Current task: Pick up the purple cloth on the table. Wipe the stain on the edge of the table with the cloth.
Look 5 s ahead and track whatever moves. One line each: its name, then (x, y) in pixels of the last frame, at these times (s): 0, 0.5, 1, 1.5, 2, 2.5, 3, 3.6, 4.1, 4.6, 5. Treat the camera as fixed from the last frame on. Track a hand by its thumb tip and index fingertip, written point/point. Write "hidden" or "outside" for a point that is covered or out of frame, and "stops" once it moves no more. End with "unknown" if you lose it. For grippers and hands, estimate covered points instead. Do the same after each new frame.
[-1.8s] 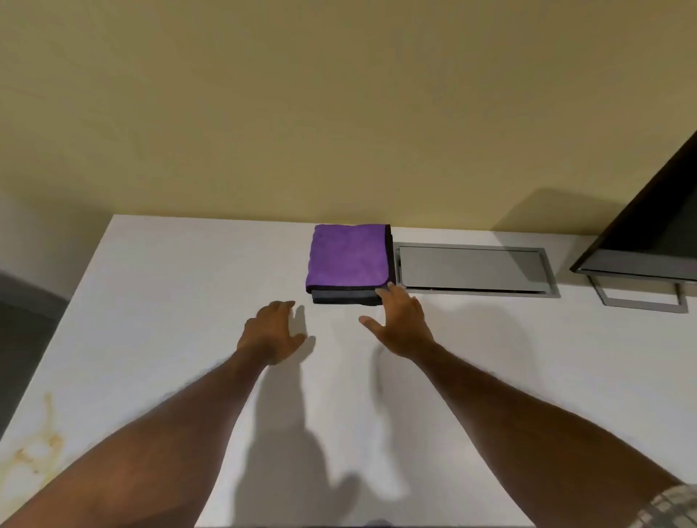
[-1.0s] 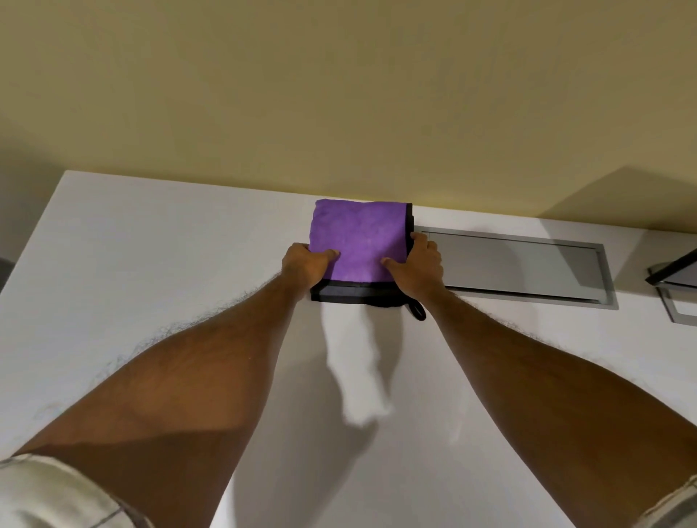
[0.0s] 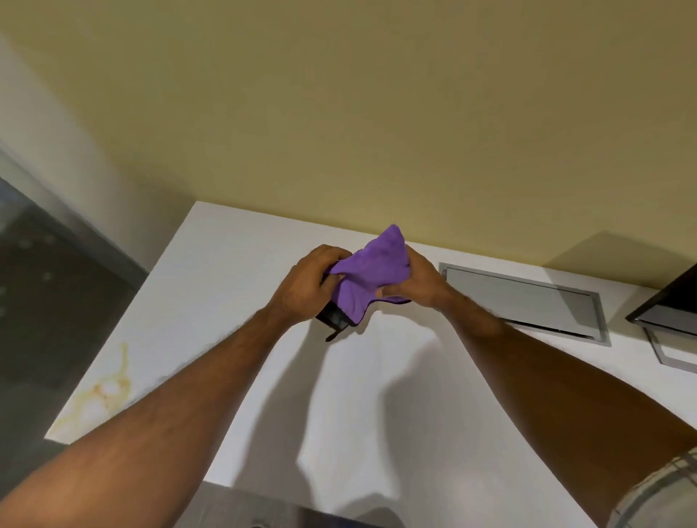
purple cloth with black trim: (366, 277) (243, 387) (129, 524) (115, 432) (132, 410) (143, 404) (160, 397) (129, 409) (135, 409) (89, 410) (98, 428)
left hand: (338, 268)/(350, 262) (195, 387)/(203, 368) (91, 520)/(95, 486) (90, 462)/(87, 421) (100, 445)/(94, 418) (23, 515)/(26, 496) (21, 521)/(21, 507) (31, 517)/(32, 505) (44, 515)/(46, 503) outside/(32, 519) outside/(36, 522)
right hand: (377, 297)/(383, 258) (283, 358)/(299, 356) (182, 449)/(189, 426) (172, 372)/(172, 360) (131, 403)/(147, 367) (115, 432)/(135, 386) (147, 393)/(158, 388) (99, 425)/(151, 363) (126, 413)/(134, 394) (80, 419)/(85, 405) (70, 428)/(111, 372)

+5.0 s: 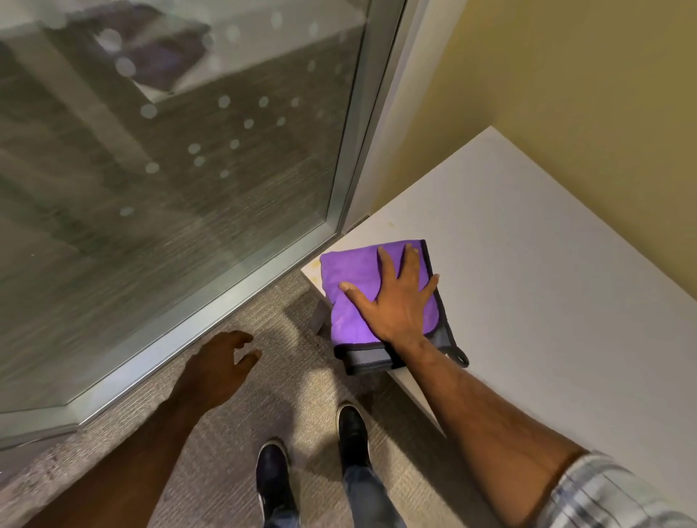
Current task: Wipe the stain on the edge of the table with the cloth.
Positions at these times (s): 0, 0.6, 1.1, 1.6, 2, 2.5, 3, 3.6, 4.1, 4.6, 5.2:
purple cloth with black trim: (383, 302) (382, 274) (386, 293) (374, 295) (370, 253) (408, 258) (366, 299) (378, 310) (418, 371) (355, 292) (351, 293)
left hand: (257, 353)/(251, 339) (250, 364)/(246, 346) (251, 360)/(249, 343) (255, 366)/(250, 350) (252, 376)/(248, 360) (252, 363)/(248, 346) (267, 368)/(250, 335) (279, 372)/(261, 326) (269, 370)/(256, 335) (263, 384)/(247, 348) (248, 378)/(236, 350)
right hand: (348, 282)/(382, 249) (382, 229)/(405, 216) (383, 239)/(392, 225) (370, 250)/(378, 231) (369, 211)/(379, 198) (413, 219)/(421, 206) (341, 279)/(354, 247) (362, 282)/(383, 256) (383, 395)/(427, 340) (325, 324)/(347, 266) (325, 325)/(349, 268)

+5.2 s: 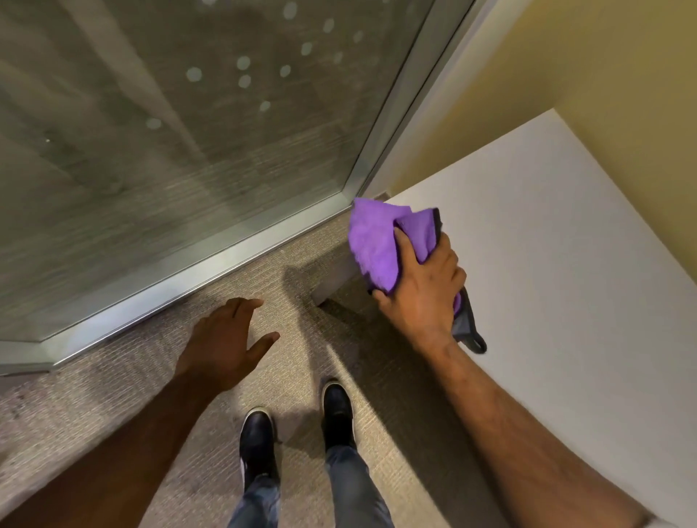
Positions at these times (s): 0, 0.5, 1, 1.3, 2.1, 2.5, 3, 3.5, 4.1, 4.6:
purple cloth with black trim: (404, 256) (401, 280) (375, 226) (371, 227) (375, 224) (365, 236) (428, 314) (504, 257) (400, 234) (454, 293)
left hand: (276, 333)/(262, 301) (265, 323)/(252, 304) (262, 322)/(251, 317) (263, 329)/(251, 324) (289, 315)/(277, 308) (289, 319)/(275, 308) (306, 323)/(293, 309) (311, 313)/(297, 298) (331, 278)/(325, 262) (434, 252)/(410, 256)
right hand: (368, 287)/(407, 227) (374, 306)/(399, 248) (339, 236)/(356, 199) (334, 221)/(365, 212) (340, 211)/(376, 217) (349, 259)/(351, 221) (430, 326)/(434, 297) (501, 244)/(513, 238) (397, 227)/(393, 212) (458, 288)/(461, 262)

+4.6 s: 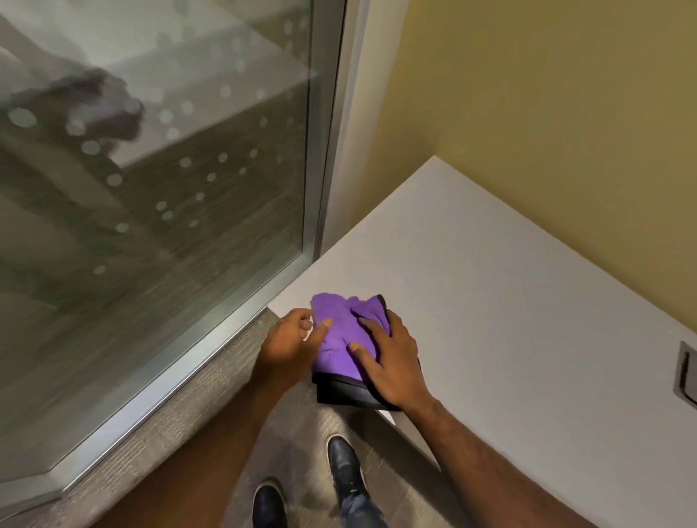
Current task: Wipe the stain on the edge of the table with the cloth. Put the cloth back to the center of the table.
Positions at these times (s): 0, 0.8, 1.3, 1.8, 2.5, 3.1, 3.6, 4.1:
purple cloth with black trim: (354, 346) (371, 341) (405, 341) (499, 374) (672, 407) (662, 339) (651, 329) (666, 331)
left hand: (324, 320)/(313, 324) (338, 316)/(335, 308) (367, 298)/(369, 278) (462, 305)/(459, 277) (642, 394)/(657, 346) (640, 326)/(640, 295) (643, 345)/(641, 309) (652, 362)/(645, 322)
right hand: (355, 341)/(360, 316) (398, 332)/(409, 326) (446, 334)/(447, 321) (552, 415)/(550, 376) outside outside/(695, 364) (658, 352)/(667, 338) (651, 369)/(656, 354)

